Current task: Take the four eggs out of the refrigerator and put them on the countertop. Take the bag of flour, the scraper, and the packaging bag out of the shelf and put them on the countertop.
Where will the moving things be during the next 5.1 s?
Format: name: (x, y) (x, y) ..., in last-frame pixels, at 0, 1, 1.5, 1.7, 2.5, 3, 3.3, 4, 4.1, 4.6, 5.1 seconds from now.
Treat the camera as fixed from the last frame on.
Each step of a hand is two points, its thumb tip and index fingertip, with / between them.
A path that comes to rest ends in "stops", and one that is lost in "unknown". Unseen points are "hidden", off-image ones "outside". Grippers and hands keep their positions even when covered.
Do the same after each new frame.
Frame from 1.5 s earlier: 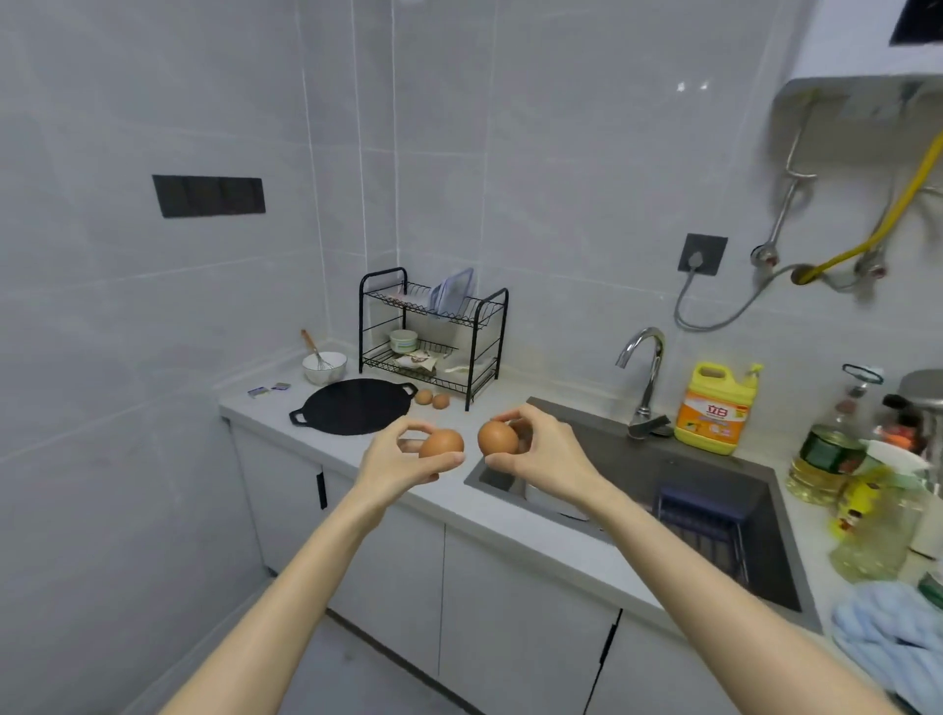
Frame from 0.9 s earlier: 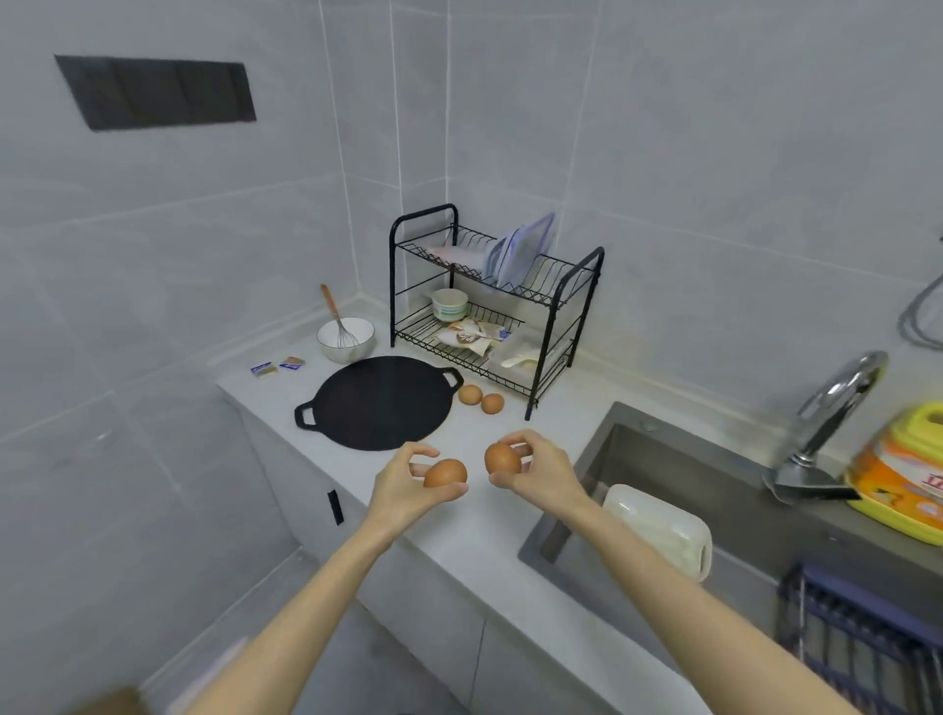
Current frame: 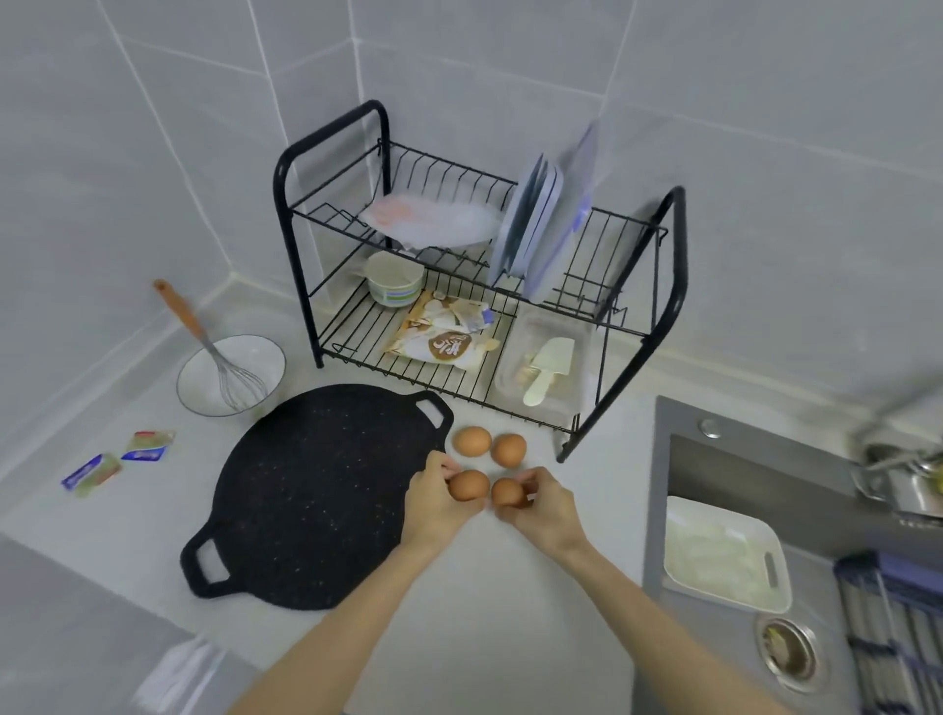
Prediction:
left hand: (490, 502)/(459, 472) (483, 492)/(461, 465) (462, 514)/(452, 493) (459, 590)/(442, 561) unknown
right hand: (496, 508)/(516, 487) (503, 489)/(521, 470) (540, 506)/(538, 496) (553, 567)/(536, 552) unknown

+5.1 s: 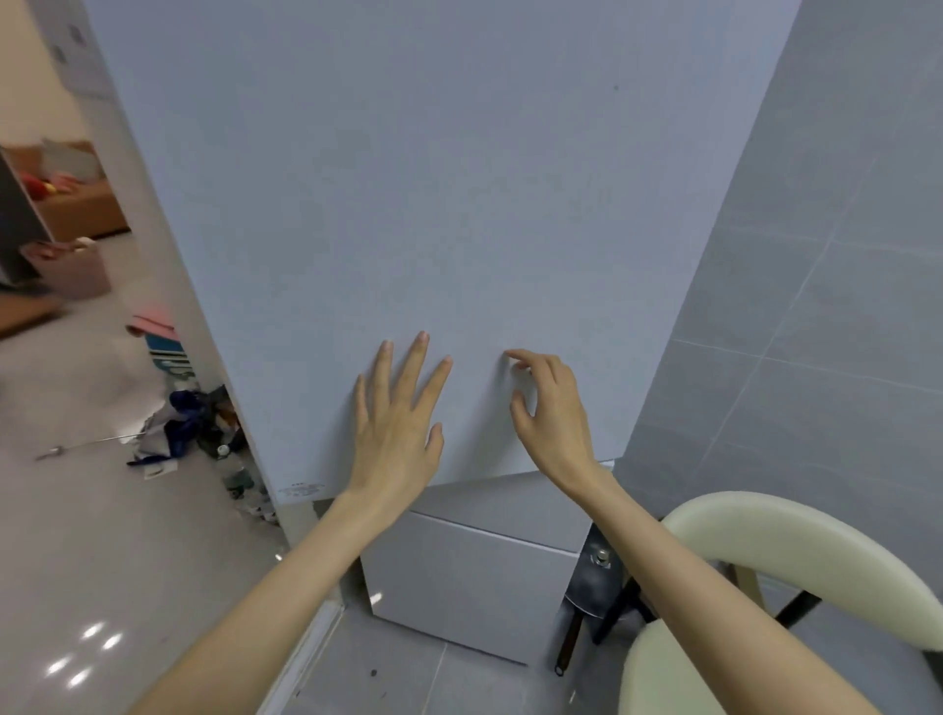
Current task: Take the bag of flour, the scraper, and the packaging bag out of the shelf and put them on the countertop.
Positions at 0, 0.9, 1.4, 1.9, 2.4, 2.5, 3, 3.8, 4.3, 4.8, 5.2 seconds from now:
white refrigerator door: (435, 236) (383, 176) (383, 176) (383, 176) hidden hidden hidden hidden hidden hidden hidden
left hand: (432, 426)/(440, 357) (432, 355)/(446, 303) (554, 400)/(594, 347) outside unknown
right hand: (523, 394)/(511, 352) (504, 372)/(512, 334) (662, 532)/(694, 482) unknown

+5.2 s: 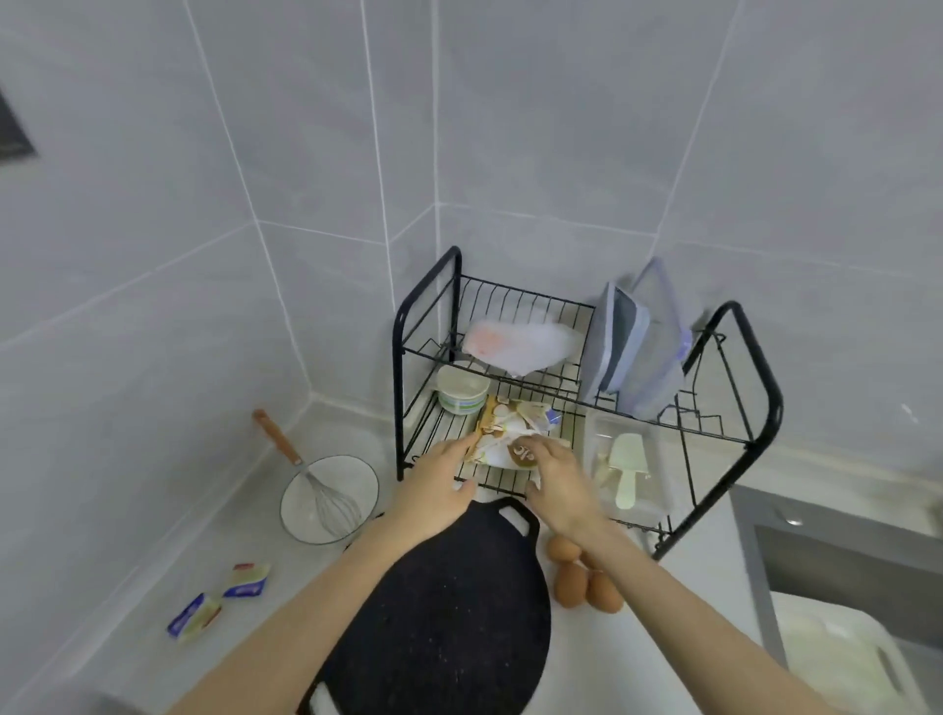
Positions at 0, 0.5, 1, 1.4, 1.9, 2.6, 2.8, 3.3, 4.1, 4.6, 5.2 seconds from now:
printed flour bag with blue clip: (514, 433) (508, 437) (510, 440) (511, 425) (505, 495) outside outside (671, 709) (666, 699) stops
cream plastic scraper: (628, 464) (628, 464) (628, 464) (628, 464) (628, 464) (628, 464) (628, 464) (628, 464) (628, 464) (628, 458) (579, 519)
left hand: (476, 472)/(476, 423) (488, 423)/(490, 427) (491, 421)/(494, 428) (488, 420)/(491, 427) (473, 505)/(473, 517) outside outside/(576, 713) (588, 661)/(604, 634) (538, 494)/(551, 464) (524, 489)/(542, 465) (544, 491)/(548, 494)
right hand: (535, 483)/(520, 438) (522, 462)/(503, 412) (534, 468)/(507, 412) (540, 483)/(511, 427) (530, 586)/(496, 524) outside outside outside (635, 524)/(619, 467) (647, 508)/(618, 461) (638, 569)/(628, 558)

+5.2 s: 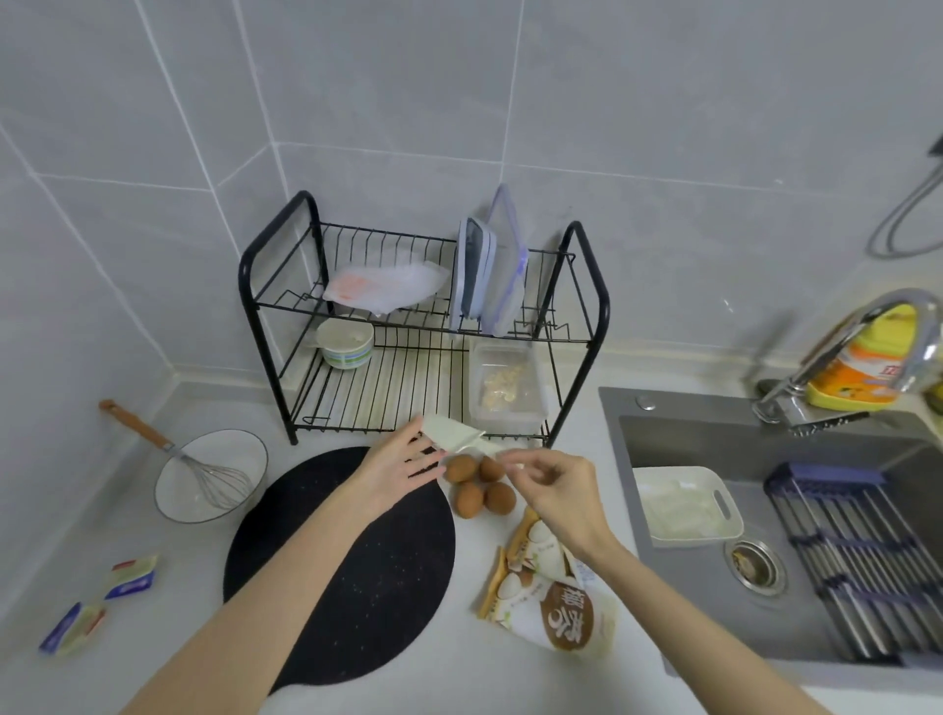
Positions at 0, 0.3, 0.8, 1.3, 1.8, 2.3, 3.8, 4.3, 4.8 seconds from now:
cream plastic scraper: (460, 438) (418, 513) (393, 537) (419, 541) stops
translucent packaging bag with red print: (386, 284) (386, 284) (386, 284) (386, 284) (383, 282) (368, 282) (358, 552) (380, 575) (365, 581)
left hand: (427, 421)/(434, 424) (394, 513)/(389, 501) (355, 532)/(346, 521) (330, 337)/(339, 303) (304, 330)/(297, 280) (300, 300)/(310, 259) (332, 566)/(325, 555) (365, 570)/(356, 532) (495, 602)/(481, 556)
right hand: (510, 467)/(500, 460) (473, 558)/(458, 554) (437, 543)/(423, 529) (402, 337)/(388, 327) (338, 300)/(358, 294) (369, 299)/(370, 316) (398, 572)/(350, 567) (460, 559)/(428, 537) (559, 610)/(565, 559)

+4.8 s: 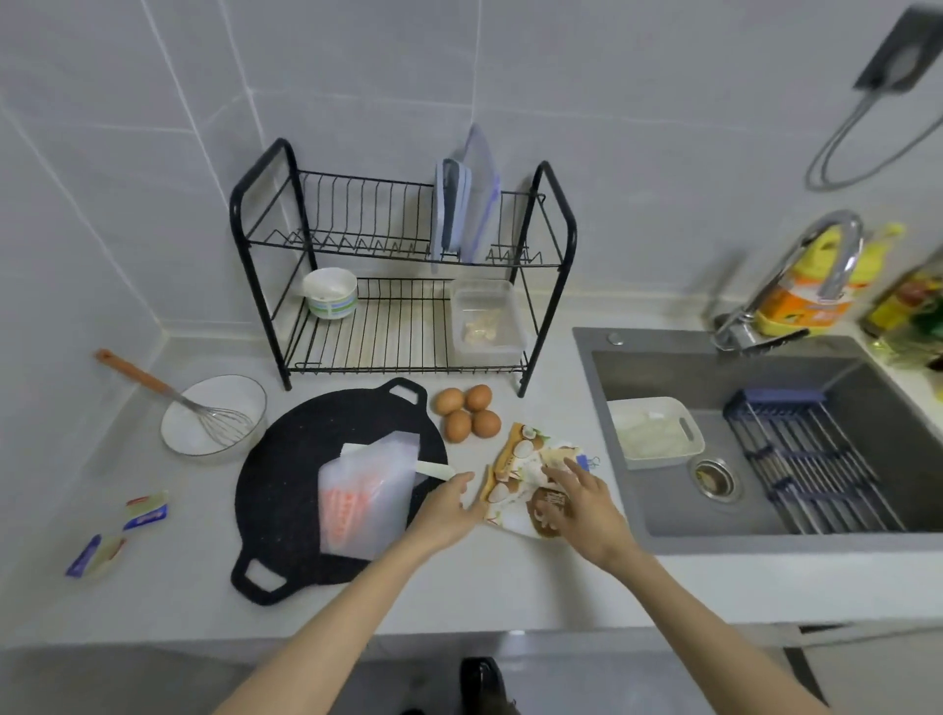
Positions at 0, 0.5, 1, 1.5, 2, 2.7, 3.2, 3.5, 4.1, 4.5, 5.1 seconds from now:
printed flour bag with blue clip: (530, 481) (528, 490) (528, 511) (522, 517) (549, 476) (568, 437) stops
translucent packaging bag with red print: (367, 497) (367, 497) (367, 497) (367, 497) (367, 497) (367, 497) (367, 497) (378, 495) (351, 480) (409, 485) (514, 532)
left hand: (486, 500)/(472, 468) (503, 514)/(485, 491) (490, 489)/(480, 473) (509, 509)/(510, 500) (530, 462)/(536, 448) (555, 421)/(547, 406) (450, 447)/(447, 426) (350, 488)/(312, 472) (322, 486)/(322, 483) (397, 490)/(396, 473) (484, 535)/(479, 525)
right hand: (543, 503)/(547, 464) (559, 478)/(535, 449) (567, 510)/(537, 490) (541, 527)/(522, 500) (566, 479)/(556, 454) (592, 445)/(579, 414) (532, 440)/(510, 425) (440, 486)/(424, 482) (387, 493)/(383, 484) (419, 467)/(425, 457) (537, 514)/(552, 482)

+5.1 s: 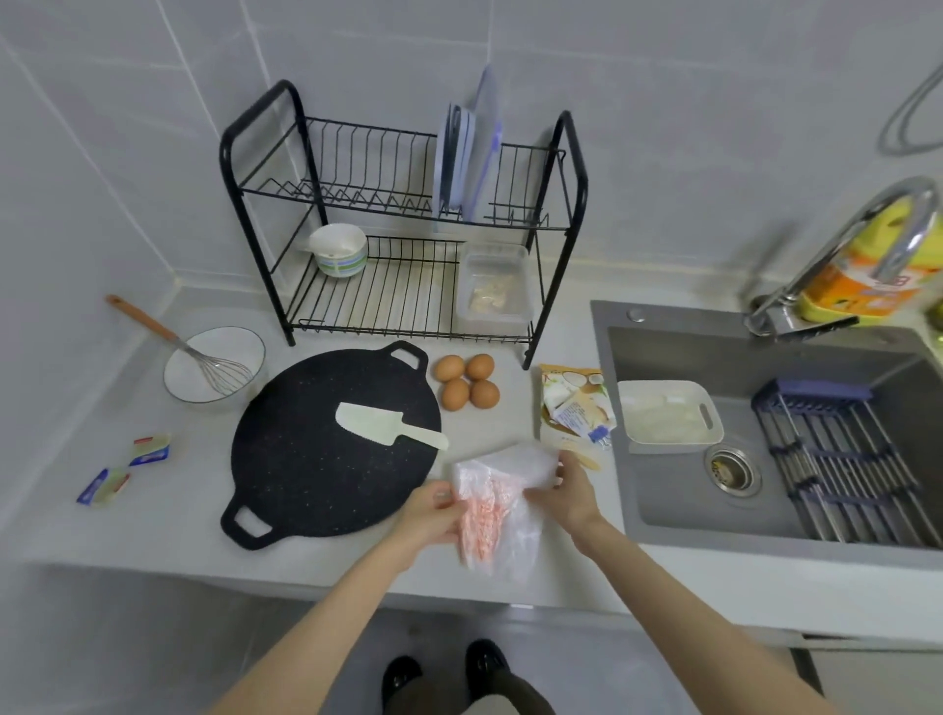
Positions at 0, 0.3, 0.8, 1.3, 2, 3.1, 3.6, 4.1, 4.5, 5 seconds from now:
cream plastic scraper: (385, 426) (385, 426) (385, 426) (385, 426) (394, 440) (589, 511) (578, 517) (570, 555) stops
left hand: (467, 506)/(464, 495) (451, 502)/(440, 477) (455, 520)/(453, 482) (389, 467)/(386, 442) (353, 432)/(350, 404) (524, 501)/(538, 478) (496, 503)/(508, 480) (477, 512)/(493, 485) (415, 507)/(419, 473) (260, 541)/(271, 504)
right hand: (523, 490)/(544, 459) (522, 488)/(534, 441) (516, 511)/(504, 471) (449, 442)/(438, 421) (413, 429)/(416, 419) (622, 550)/(632, 536) (579, 536)/(592, 538) (587, 536)/(592, 535) (529, 503)/(531, 502) (370, 522)/(364, 484)

